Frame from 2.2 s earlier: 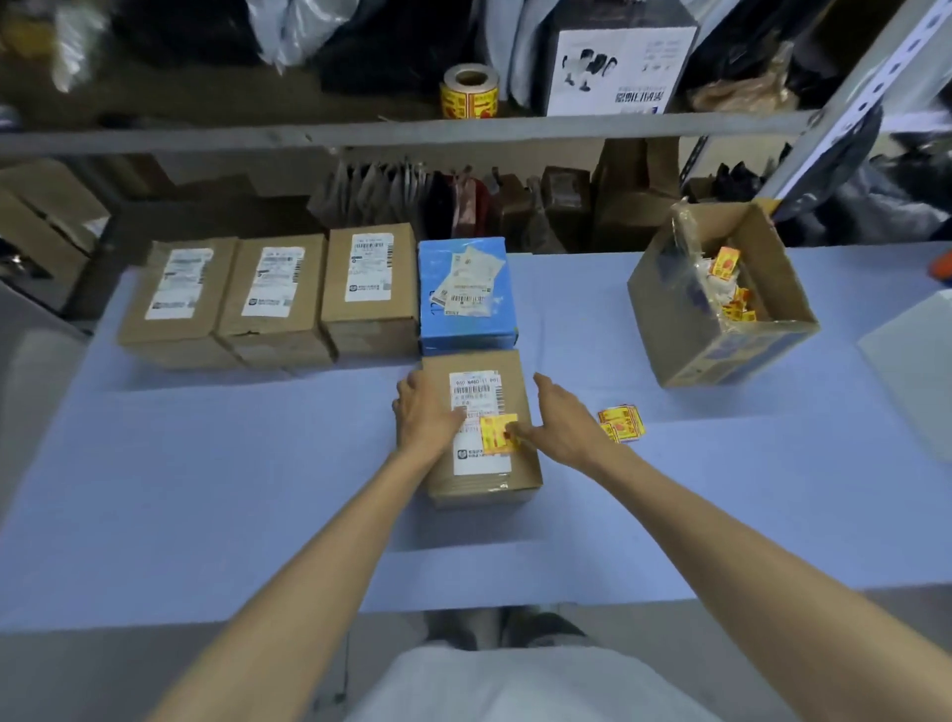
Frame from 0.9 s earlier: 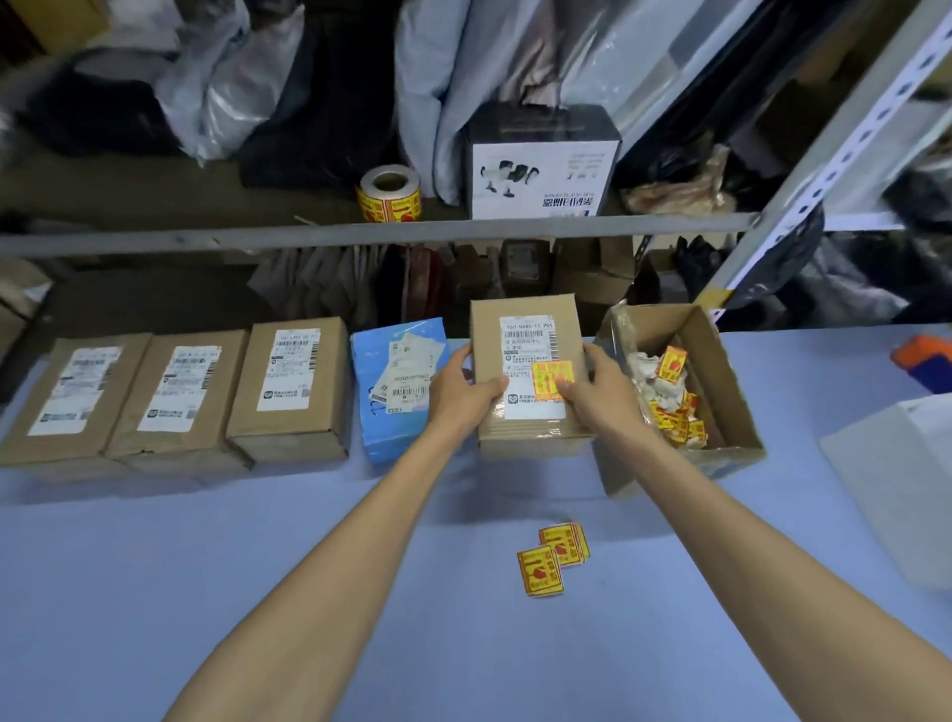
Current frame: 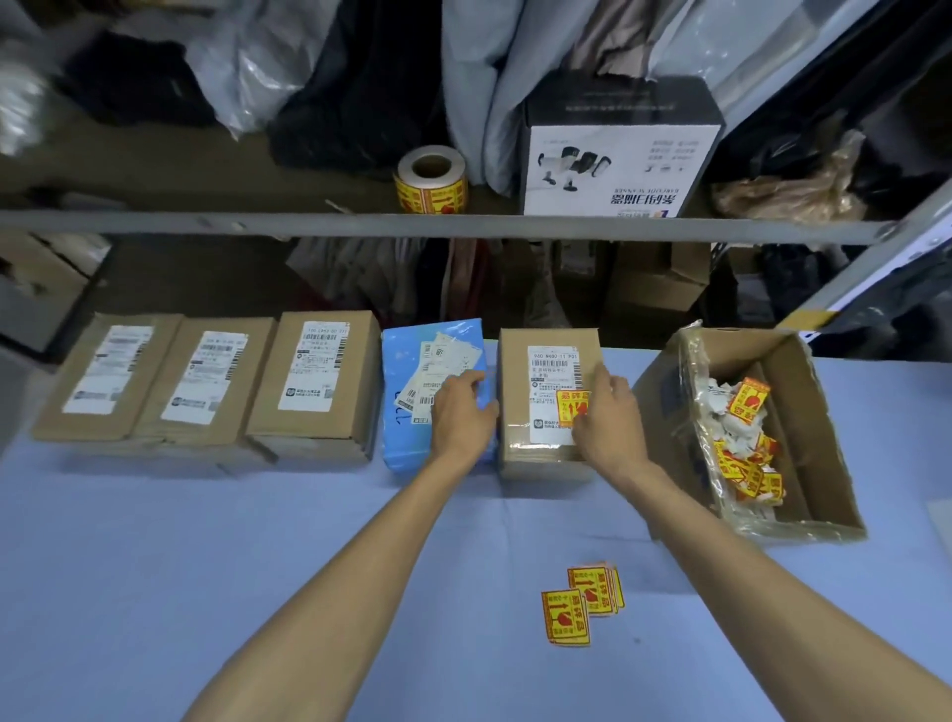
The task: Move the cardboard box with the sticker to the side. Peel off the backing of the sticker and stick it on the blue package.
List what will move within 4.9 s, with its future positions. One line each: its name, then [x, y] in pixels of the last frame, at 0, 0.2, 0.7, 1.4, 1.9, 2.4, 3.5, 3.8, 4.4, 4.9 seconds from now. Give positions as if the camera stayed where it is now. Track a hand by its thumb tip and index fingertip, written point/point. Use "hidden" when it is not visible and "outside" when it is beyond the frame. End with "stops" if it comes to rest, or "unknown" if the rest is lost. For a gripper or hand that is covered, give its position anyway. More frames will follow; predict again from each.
blue package: [434, 392] [439, 391] [436, 405] [420, 560] [428, 592] [430, 595] [415, 634] [408, 640] stops
yellow fragile sticker: [565, 616] [565, 616] [565, 616] [565, 616] [565, 616] hidden [526, 597] [424, 592] [415, 585] [440, 593]
left hand: [491, 400]/[481, 373] [418, 417]/[395, 379] [417, 452]/[377, 401] [371, 589]/[357, 549] [381, 611]/[366, 568] [380, 620]/[365, 562] [408, 628]/[403, 585] [424, 585]/[430, 582] [392, 589]/[390, 586] [401, 612]/[407, 612]
right hand: [581, 413]/[591, 373] [495, 415]/[491, 380] [454, 439]/[479, 382] [438, 609]/[469, 571] [449, 644]/[476, 594] [502, 624]/[522, 595] [509, 602]/[515, 590] [419, 637]/[416, 592] [407, 590]/[419, 576] [450, 585]/[453, 561]

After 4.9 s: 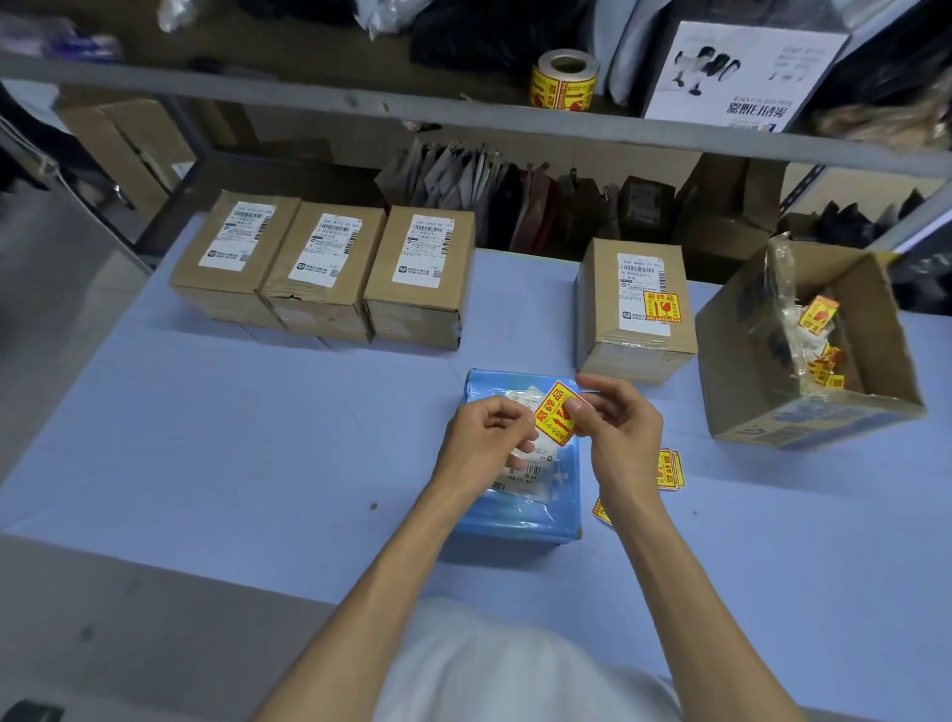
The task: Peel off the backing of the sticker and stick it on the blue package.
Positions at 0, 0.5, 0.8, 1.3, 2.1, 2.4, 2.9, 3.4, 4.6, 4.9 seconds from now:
yellow fragile sticker: [558, 414] [561, 416] [556, 419] [555, 419] [543, 408] [541, 401] [529, 424] stops
right hand: [572, 402]/[578, 381] [573, 402]/[581, 389] [568, 405]/[575, 393] [565, 404]/[572, 392] [545, 406]/[547, 400] [539, 410]/[539, 404] [538, 415]/[523, 411] stops

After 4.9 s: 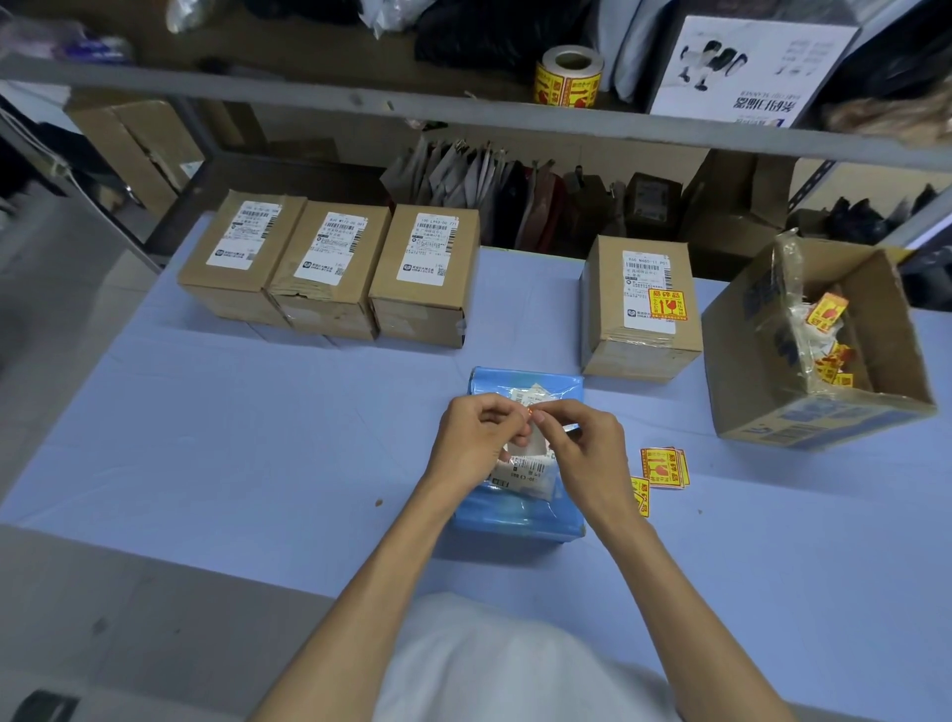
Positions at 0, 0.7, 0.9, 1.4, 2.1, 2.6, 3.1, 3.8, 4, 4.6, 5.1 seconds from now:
yellow fragile sticker: [534, 429] [536, 433] [540, 432] [536, 422] [532, 409] [545, 409] [541, 419] [540, 423] [533, 408] [539, 418] [541, 411]
white sticker backing paper: hidden hidden hidden hidden [514, 408] [465, 403] hidden hidden hidden hidden hidden
left hand: [521, 410]/[530, 419] [527, 413]/[529, 423] [526, 413]/[529, 420] [532, 401]/[530, 413] [531, 402]/[520, 415] [474, 405]/[478, 395] [493, 417]/[521, 407] [536, 420]/[527, 424] [514, 409]/[513, 415] [514, 407]/[517, 429] [517, 401]/[511, 407]
right hand: [539, 412]/[523, 412] [541, 410]/[527, 420] [548, 409]/[535, 420] [544, 408]/[532, 412] [545, 404]/[534, 411] [579, 405]/[566, 408] [564, 412]/[550, 411] [550, 414]/[539, 417] [567, 407]/[562, 400] [560, 411]/[557, 415] [560, 410]/[558, 412]

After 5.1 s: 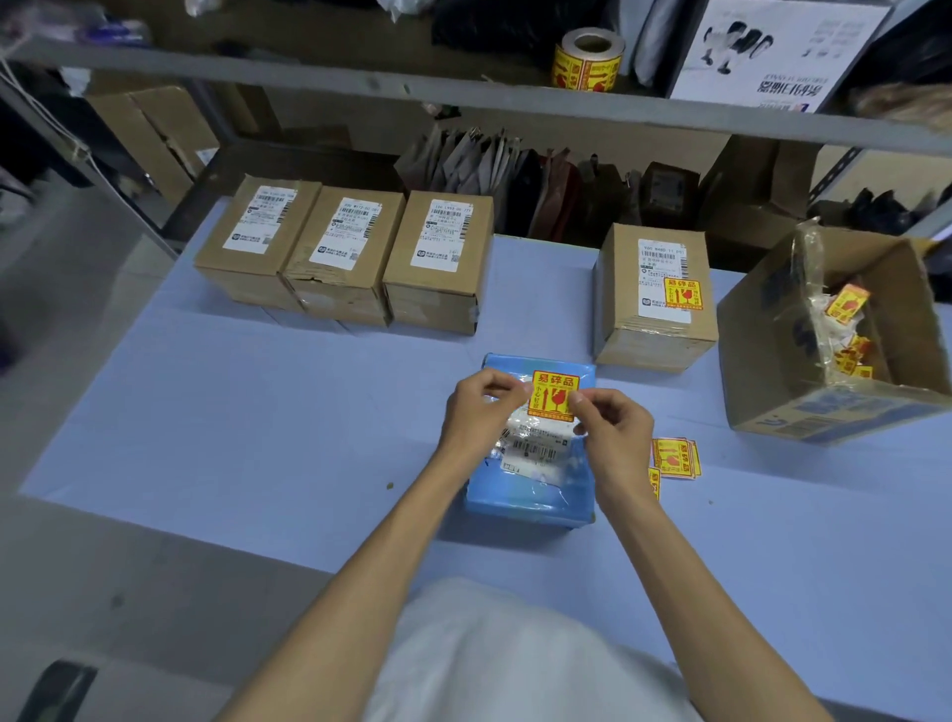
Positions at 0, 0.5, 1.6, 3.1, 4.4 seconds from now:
yellow fragile sticker: [553, 396] [551, 423] [560, 452] stops
left hand: [530, 386]/[523, 392] [535, 422]/[529, 420] [544, 446]/[517, 427] [540, 467]/[528, 438] [500, 432]/[474, 415]
right hand: [573, 395]/[571, 397] [568, 420]/[567, 424] [573, 450]/[598, 436] [573, 450]/[590, 435] [567, 445]/[587, 425]

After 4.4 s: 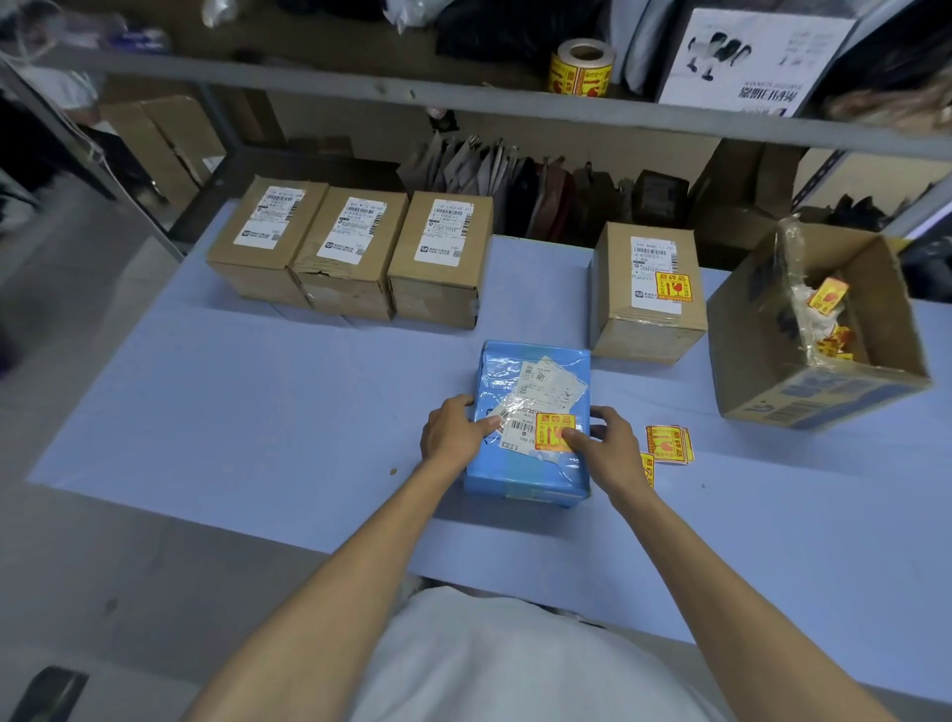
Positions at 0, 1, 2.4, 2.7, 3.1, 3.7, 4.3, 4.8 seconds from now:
yellow fragile sticker: [555, 432] [551, 411] stops
white sticker backing paper: hidden hidden [582, 320] [598, 308] [645, 304] [843, 278] hidden hidden
left hand: [500, 416]/[474, 402] [496, 374]/[505, 356] [572, 319]/[572, 317] [588, 306]/[592, 313] [640, 308]/[647, 302] [830, 285]/[828, 287] [871, 256]/[873, 230] [735, 279]/[726, 255]
right hand: [565, 427]/[583, 410] [542, 383]/[546, 344] [587, 315]/[581, 315] [604, 302]/[599, 310] [651, 306]/[660, 297] [858, 279]/[847, 275] [914, 267]/[921, 257] [747, 284]/[748, 278]

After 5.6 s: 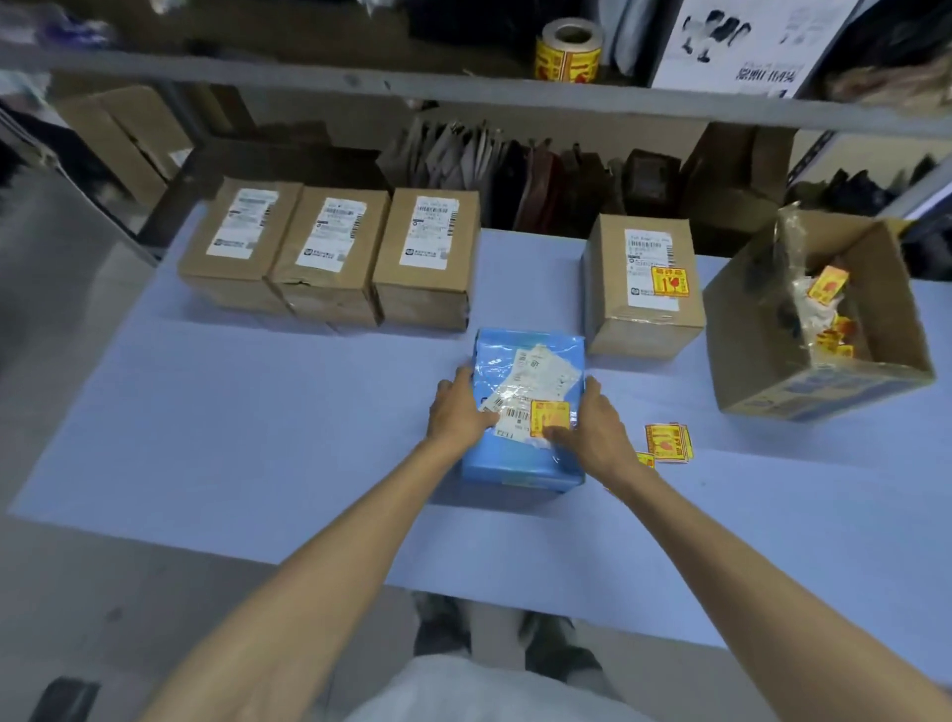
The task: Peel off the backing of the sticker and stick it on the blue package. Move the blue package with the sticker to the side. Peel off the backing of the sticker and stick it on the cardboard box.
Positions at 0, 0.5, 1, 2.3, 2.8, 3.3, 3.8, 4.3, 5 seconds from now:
blue package: [525, 408] [533, 355] [537, 277] stops
yellow fragile sticker: [550, 418] [557, 365] [557, 284] stops
cardboard box with white label: [427, 253] [427, 253] [427, 253] [435, 251] [424, 315] [435, 394] [515, 426] [544, 423] [541, 419]
left hand: [497, 417]/[474, 377] [498, 367]/[480, 331] [533, 323]/[508, 264] [439, 272]/[398, 233] [410, 327]/[378, 290] [423, 420]/[380, 381] [498, 446]/[464, 396] [522, 434]/[492, 374] [511, 434]/[481, 379]
right hand: [544, 429]/[580, 387] [548, 394]/[585, 348] [549, 324]/[563, 274] [449, 280]/[473, 239] [435, 350]/[467, 311] [450, 441]/[479, 375] [534, 480]/[559, 410] [564, 473]/[593, 399] [573, 473]/[593, 394]

